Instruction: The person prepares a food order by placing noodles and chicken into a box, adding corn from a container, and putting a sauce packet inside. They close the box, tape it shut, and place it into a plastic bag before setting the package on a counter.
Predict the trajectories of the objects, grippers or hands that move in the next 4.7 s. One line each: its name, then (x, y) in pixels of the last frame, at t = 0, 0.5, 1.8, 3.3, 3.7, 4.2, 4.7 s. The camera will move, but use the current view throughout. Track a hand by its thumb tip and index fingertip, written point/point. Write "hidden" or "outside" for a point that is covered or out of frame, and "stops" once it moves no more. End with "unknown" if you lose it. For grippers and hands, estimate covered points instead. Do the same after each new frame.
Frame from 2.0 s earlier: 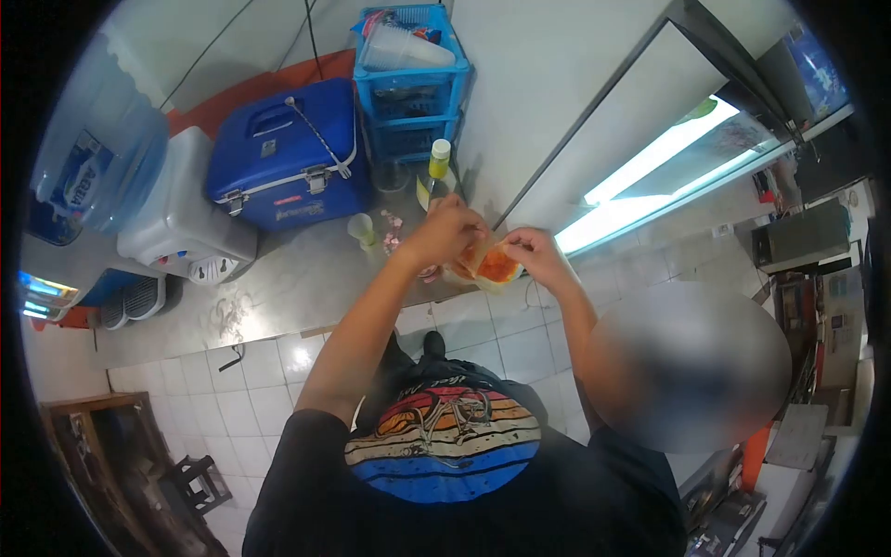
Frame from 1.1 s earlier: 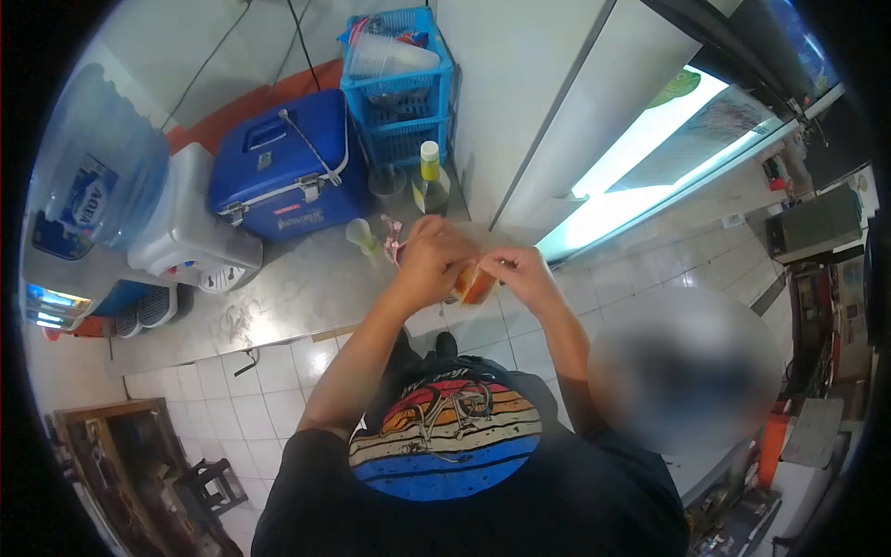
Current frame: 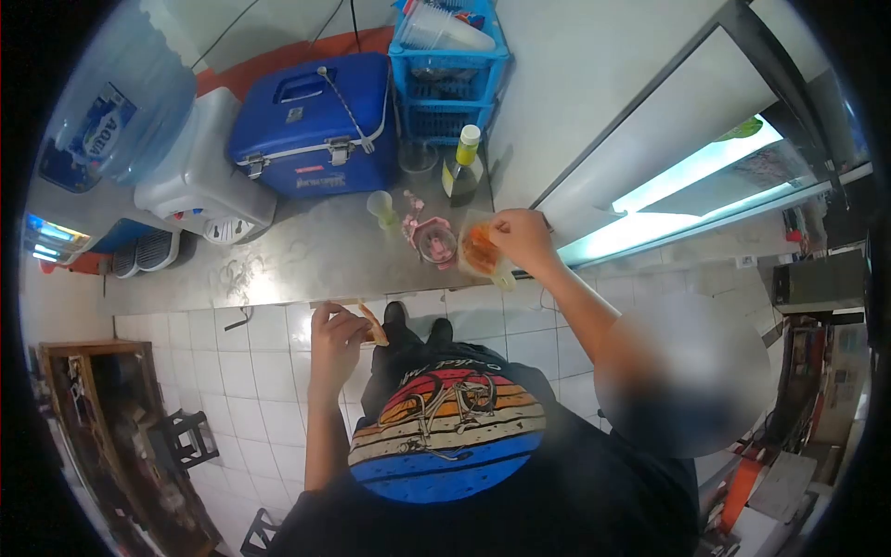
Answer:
orange sauce packet: (374, 326) (441, 274) hidden outside outside outside outside
orange sauce packet: (483, 238) (515, 243) (227, 466) outside outside outside outside
left hand: (363, 331)/(365, 325) (416, 295)/(423, 287) outside outside outside outside unknown
right hand: (493, 231)/(495, 228) (530, 245)/(531, 242) (217, 484)/(216, 480) outside outside outside outside

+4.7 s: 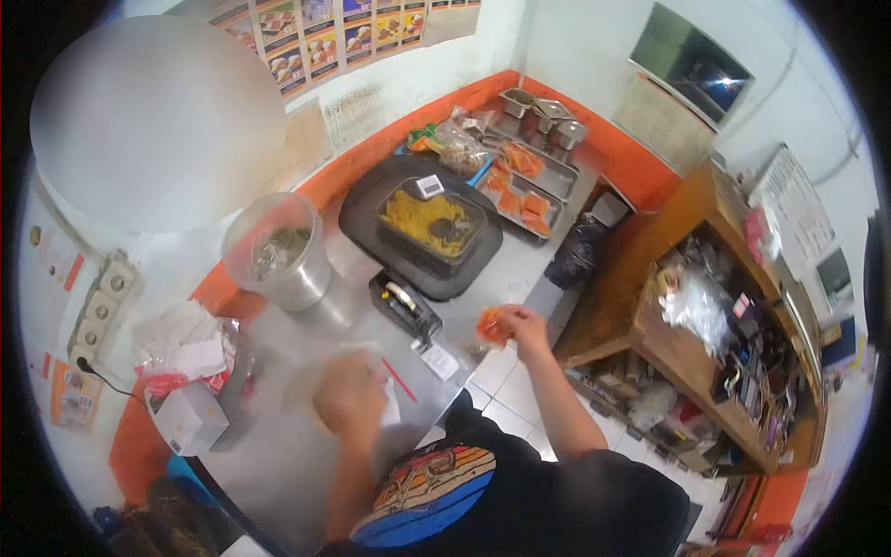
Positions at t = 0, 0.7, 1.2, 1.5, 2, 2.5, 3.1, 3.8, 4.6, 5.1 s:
orange sauce packet: (359, 485) (347, 384) hidden hidden hidden hidden hidden hidden hidden hidden
orange sauce packet: (491, 327) (557, 175) (554, 182) stops
left hand: (377, 379)/(362, 359) (309, 398)/(286, 384) (315, 417)/(309, 409) (328, 431)/(316, 422) (321, 427)/(318, 425) (321, 433)/(316, 424) (348, 441)/(324, 420) (336, 445)/(329, 428) (374, 424)/(360, 391) (366, 422)/(352, 392)
right hand: (500, 315)/(499, 311) (570, 173)/(572, 174) (407, 339)/(388, 324) (385, 379)/(374, 365) (373, 386)/(372, 379) (375, 394)/(377, 388) (383, 423)/(370, 387) (386, 423)/(370, 394) (392, 404)/(380, 383) (428, 309)/(435, 294)

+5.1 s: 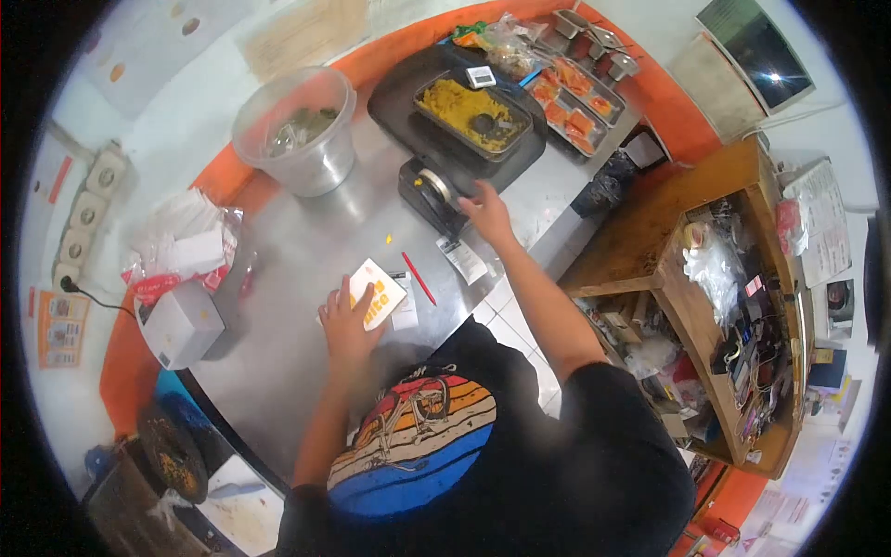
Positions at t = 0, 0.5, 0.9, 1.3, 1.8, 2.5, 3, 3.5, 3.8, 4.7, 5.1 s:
white and yellow food box: (370, 295) (366, 297) (355, 303) (345, 316) (330, 334) (329, 335) (332, 333) (324, 338) (330, 331) (713, 378) (713, 417)
small printed order label: (404, 306) (404, 306) (404, 306) (404, 306) (404, 306) (408, 292) (322, 344) (315, 346) (323, 343) (719, 378) (717, 415)
left hand: (382, 325)/(371, 289) (378, 327)/(362, 287) (369, 328)/(340, 292) (363, 330)/(317, 302) (370, 322)/(331, 295) (409, 295)/(393, 286) (327, 356)/(308, 345) (325, 368)/(309, 351) (350, 362)/(314, 347) (712, 396)/(727, 368) (791, 286)/(796, 257)
right hand: (467, 203)/(475, 188) (475, 229)/(477, 227) (433, 264)/(431, 263) (361, 323)/(379, 315) (452, 202)/(463, 194) (472, 234)/(479, 234) (357, 307)/(357, 299) (332, 334)/(327, 310) (367, 299)/(375, 286) (706, 387)/(708, 385) (717, 421)/(715, 426)

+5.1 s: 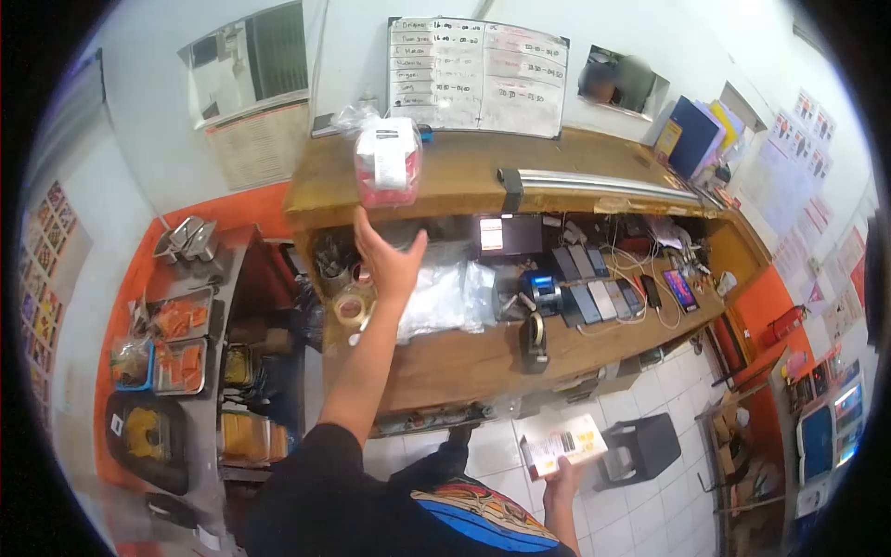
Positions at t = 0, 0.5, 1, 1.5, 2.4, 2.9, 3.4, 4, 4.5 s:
white and yellow food box: (562, 446) (620, 374) (629, 314) (670, 302) (639, 270) (557, 291) (484, 319) (513, 258) (513, 258)
small printed order label: (560, 446) (618, 376) (622, 323) (658, 312) (629, 291) (534, 329) (471, 335) (492, 299) hidden
bagged red and white food boxes: (387, 162) (416, 156) (511, 140) (613, 141) (634, 140) hidden hidden hidden hidden
clear plastic bag: hidden hidden hidden hidden hidden hidden (424, 294) (457, 251) (539, 293)
left hand: (423, 239)/(365, 215) (444, 181)/(395, 153) (508, 159)/(500, 144) (623, 163)/(607, 142) (548, 235)/(539, 231) (444, 312)/(440, 311) (416, 308)/(413, 308) (456, 243)/(453, 250) (504, 301)/(493, 287)
right hand: (561, 460)/(577, 451) (614, 389)/(625, 390) (626, 335)/(633, 330) (662, 322)/(667, 317) (637, 295)/(633, 283) (551, 318)/(534, 297) (490, 326)/(483, 314) (540, 304)/(530, 295) (552, 288)/(537, 295)

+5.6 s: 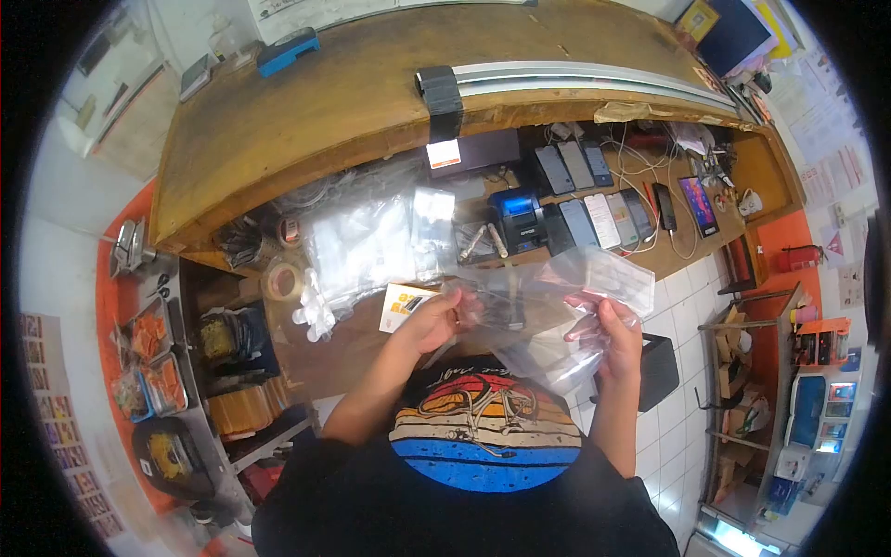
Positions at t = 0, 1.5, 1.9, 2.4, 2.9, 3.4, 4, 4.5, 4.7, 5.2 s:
white and yellow food box: (412, 311) (412, 311) (412, 311) (412, 311) (412, 311) (412, 311) (410, 320) (393, 327) stops
clear plastic bag: (557, 313) (461, 311) (461, 307) (500, 296) (478, 306) (463, 267) (337, 363) (327, 367) stops
left hand: (461, 295)/(471, 298) (406, 293)/(401, 296) (394, 296)/(377, 314) (403, 312)/(395, 309) (434, 302)/(427, 297) (375, 289)/(372, 279) (267, 371)/(268, 375) (286, 383)/(278, 372) (288, 378)/(280, 367) (300, 379)/(283, 366)
right hand: (606, 302)/(582, 293) (500, 304)/(512, 293) (524, 281)/(537, 277) (578, 275)/(579, 271) (510, 287)/(521, 275) (541, 254)/(539, 248) (428, 330)/(430, 300) (403, 312)/(423, 282) (402, 298)/(410, 275) (435, 331)/(435, 312)

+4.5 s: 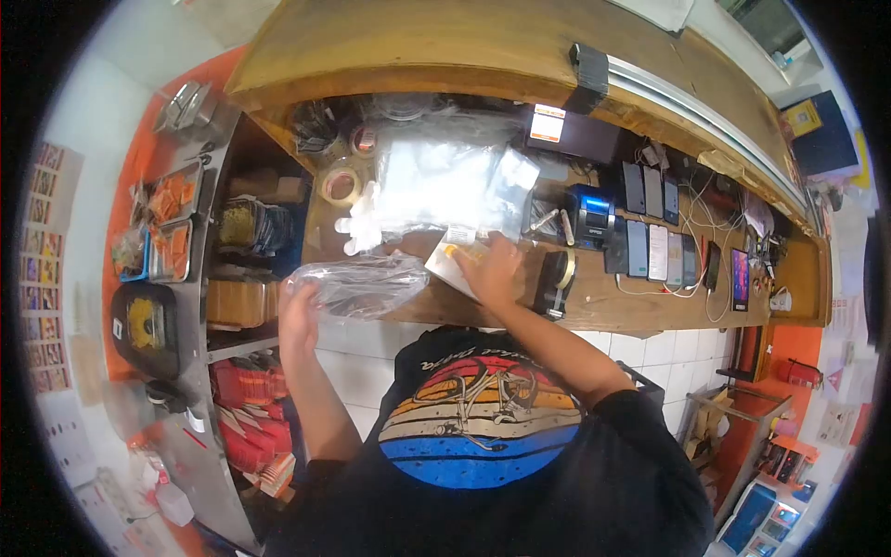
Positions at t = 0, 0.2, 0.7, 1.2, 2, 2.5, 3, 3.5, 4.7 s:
white and yellow food box: (466, 263) (468, 268) (466, 264) (467, 260) (416, 278) (437, 288) (449, 290) (450, 264) (463, 257)
small printed order label: (470, 258) (470, 260) (470, 264) (459, 270) (440, 279) (449, 290) (461, 290) hidden (466, 266)
clear plastic bag: (362, 284) (364, 286) (364, 286) (398, 279) (432, 284) (455, 286) (454, 292) (465, 274) (471, 235)
left hand: (312, 284)/(306, 271) (317, 280)/(312, 267) (331, 285)/(316, 266) (341, 278)/(333, 257) (386, 270)/(394, 269) (404, 292)/(404, 272) (409, 282)/(401, 290) (412, 273)/(417, 269) (447, 218)/(434, 210)
right hand: (459, 259)/(490, 237) (461, 245)/(477, 225) (480, 288)/(488, 270) (484, 293)/(494, 260) (453, 309)/(453, 278) (467, 316)/(459, 281) (502, 287)/(507, 282) (521, 264)/(521, 254) (505, 198)/(498, 188)

